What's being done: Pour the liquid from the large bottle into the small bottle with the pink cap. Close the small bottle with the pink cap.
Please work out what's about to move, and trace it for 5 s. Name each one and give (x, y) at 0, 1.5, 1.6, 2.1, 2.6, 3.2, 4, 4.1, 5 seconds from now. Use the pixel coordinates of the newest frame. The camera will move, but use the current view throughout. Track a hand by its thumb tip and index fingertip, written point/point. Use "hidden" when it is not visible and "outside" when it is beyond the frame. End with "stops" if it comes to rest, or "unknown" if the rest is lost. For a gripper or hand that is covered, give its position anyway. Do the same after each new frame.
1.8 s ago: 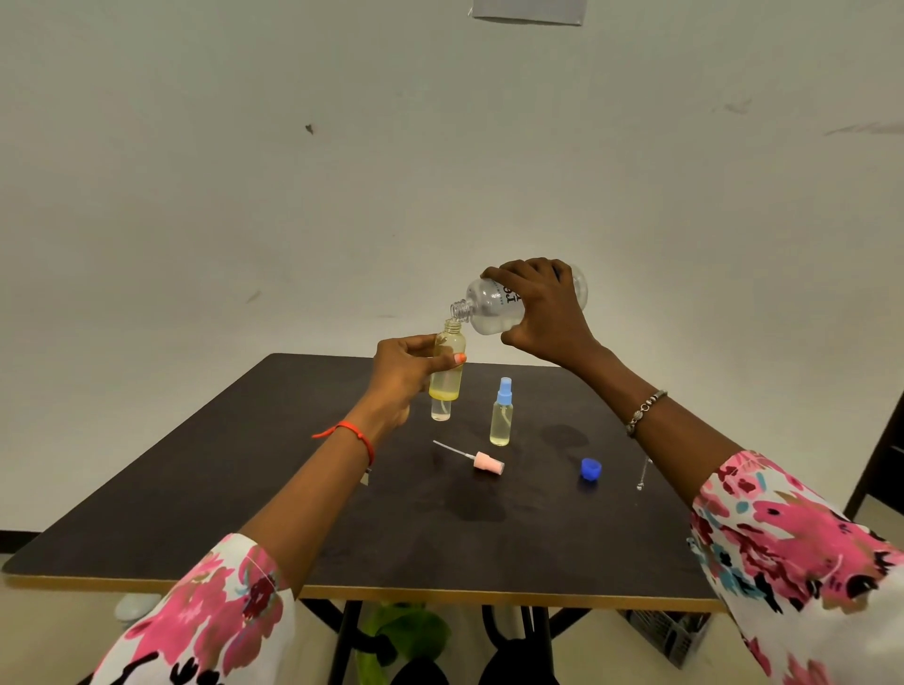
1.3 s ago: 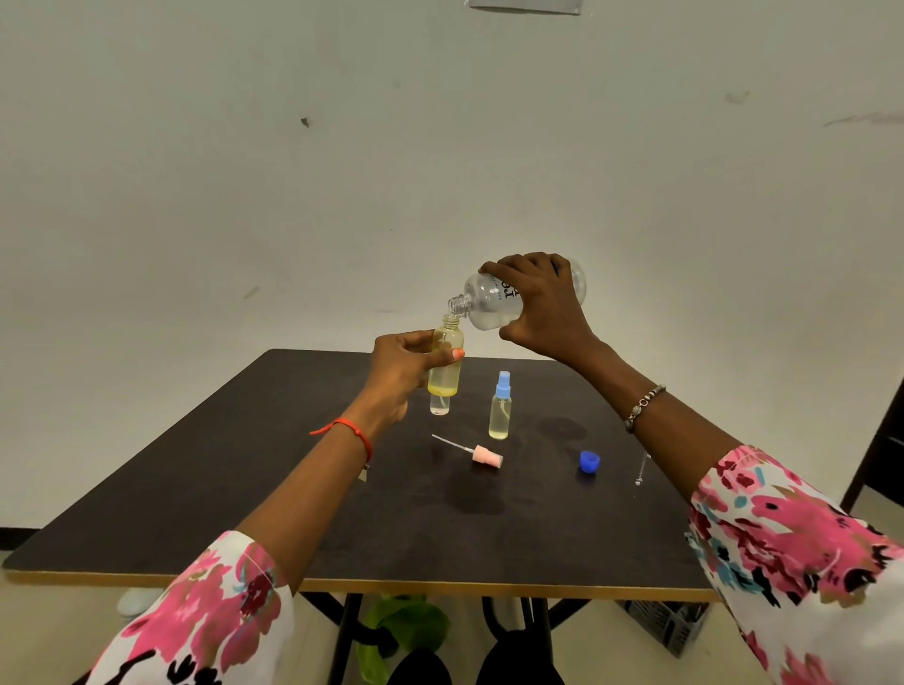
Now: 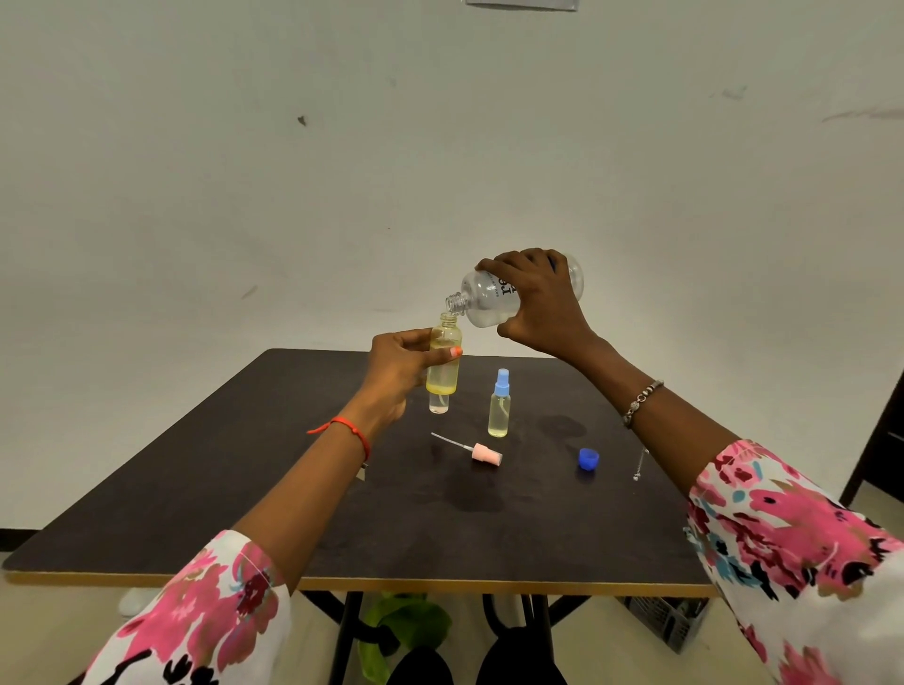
large clear bottle with label: (507, 294) (507, 297) (507, 296) (505, 298) (507, 299) (532, 312) (548, 361) (559, 371) (559, 371)
small bottle of yellow liquid: (444, 359) (446, 363) (446, 362) (446, 364) (450, 368) (461, 375) (448, 390) (449, 388) (456, 370)
pink spray cap with tube: (484, 453) (484, 453) (484, 453) (484, 453) (484, 453) (484, 453) (484, 453) (484, 453) (520, 274)
left hand: (456, 352)/(444, 332) (460, 355)/(449, 338) (459, 355)/(449, 337) (459, 357)/(446, 340) (463, 361)/(450, 344) (472, 372)/(458, 355) (460, 386)/(445, 368) (461, 385)/(446, 367) (471, 365)/(454, 348)
right hand: (502, 319)/(483, 271) (503, 323)/(484, 273) (502, 323)/(484, 273) (503, 323)/(483, 274) (503, 330)/(486, 281) (519, 338)/(541, 297) (534, 366)/(555, 350) (497, 397)/(503, 390) (512, 284)/(508, 278)

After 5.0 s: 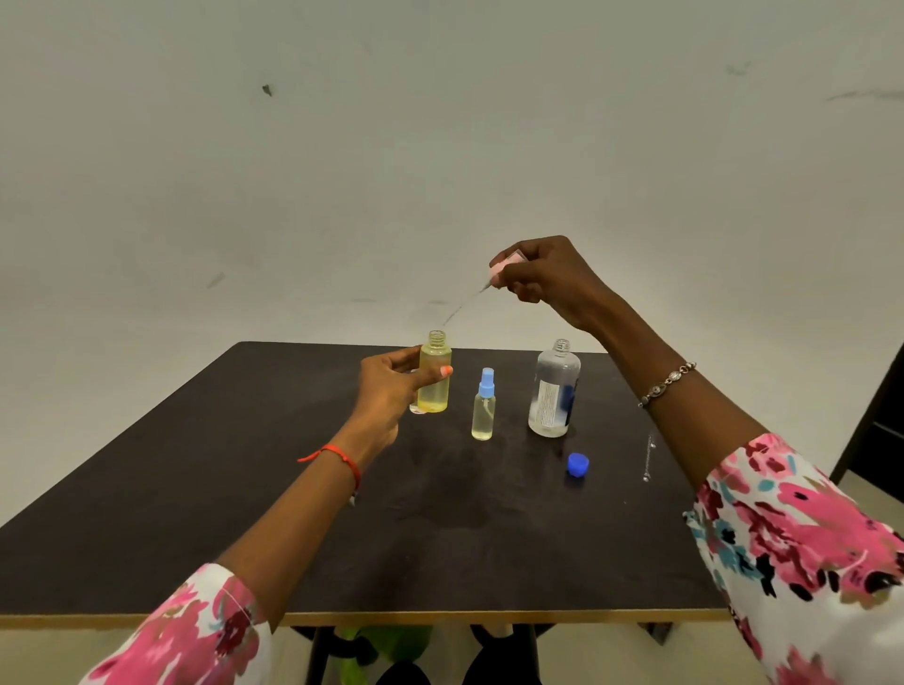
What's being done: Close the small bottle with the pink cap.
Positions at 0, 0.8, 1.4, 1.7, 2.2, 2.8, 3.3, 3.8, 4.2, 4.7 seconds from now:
pink spray cap with tube: (506, 268) (455, 294) (443, 324) (436, 323) (428, 324) (437, 326) (425, 322) (435, 320) (427, 313) (420, 315)
left hand: (451, 369)/(433, 349) (457, 363)/(441, 341) (454, 375)/(441, 354) (449, 369)/(434, 349) (446, 372)/(433, 352) (447, 373)/(434, 352) (440, 368)/(424, 348) (447, 370)/(431, 349) (443, 356)/(427, 339) (433, 361)/(421, 341)
right hand: (497, 278)/(493, 272) (444, 313)/(454, 311) (418, 337)/(454, 347) (433, 331)/(430, 317) (424, 342)/(438, 330) (430, 342)/(444, 348) (416, 343)/(441, 352) (409, 333)/(445, 348) (419, 329)/(420, 325) (409, 329)/(421, 332)

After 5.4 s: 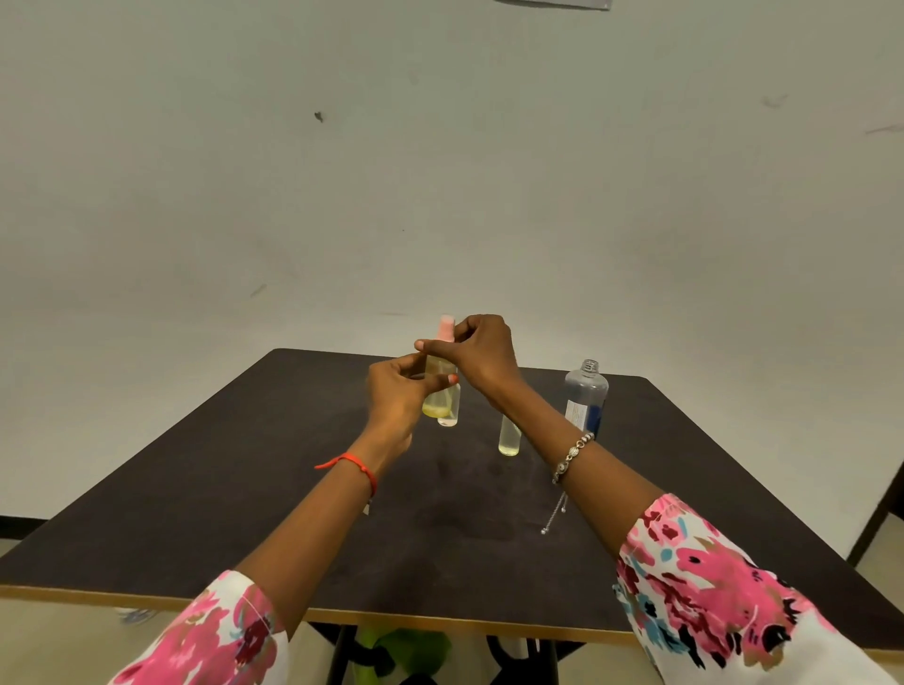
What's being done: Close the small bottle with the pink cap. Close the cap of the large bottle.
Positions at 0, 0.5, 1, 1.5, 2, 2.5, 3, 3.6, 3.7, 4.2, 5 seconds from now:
small bottle of yellow liquid: (439, 384) (425, 379) (403, 405) (386, 432) stops
pink spray cap with tube: (446, 331) (431, 329) (405, 358) (387, 393) stops
dark blue screw cap: (604, 486) (604, 486) (604, 486) (604, 486) (604, 486) (604, 486) (604, 422) (606, 345) (601, 350) (593, 356) (594, 358)
left hand: (456, 376)/(442, 358) (439, 373)/(426, 352) (406, 393)/(397, 376) (386, 424)/(379, 407) (408, 425)/(363, 392) (543, 418)/(516, 377) (592, 537)/(570, 494) (624, 407)/(563, 358) (620, 403)/(558, 363) (608, 401)/(579, 372) (606, 402)/(576, 371)
right hand: (417, 343)/(449, 351) (417, 345)/(420, 333) (385, 373)/(397, 370) (377, 417)/(382, 403) (405, 402)/(418, 395) (577, 454)/(598, 448) (607, 465)/(605, 458) (600, 347)/(605, 340) (597, 351)/(600, 342) (579, 361)/(585, 356) (580, 368)/(592, 366)

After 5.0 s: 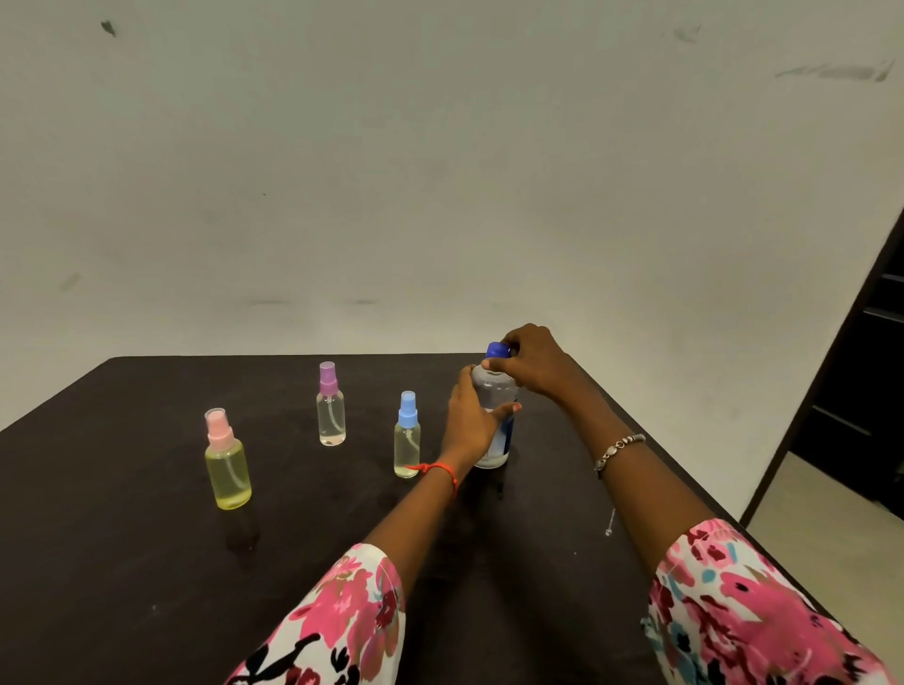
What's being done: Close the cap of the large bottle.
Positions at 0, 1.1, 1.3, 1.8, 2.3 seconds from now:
right hand: (484, 363)/(500, 358) (495, 367)/(480, 335) (489, 362)/(489, 346) (489, 362)/(489, 337) (480, 359)/(494, 332)

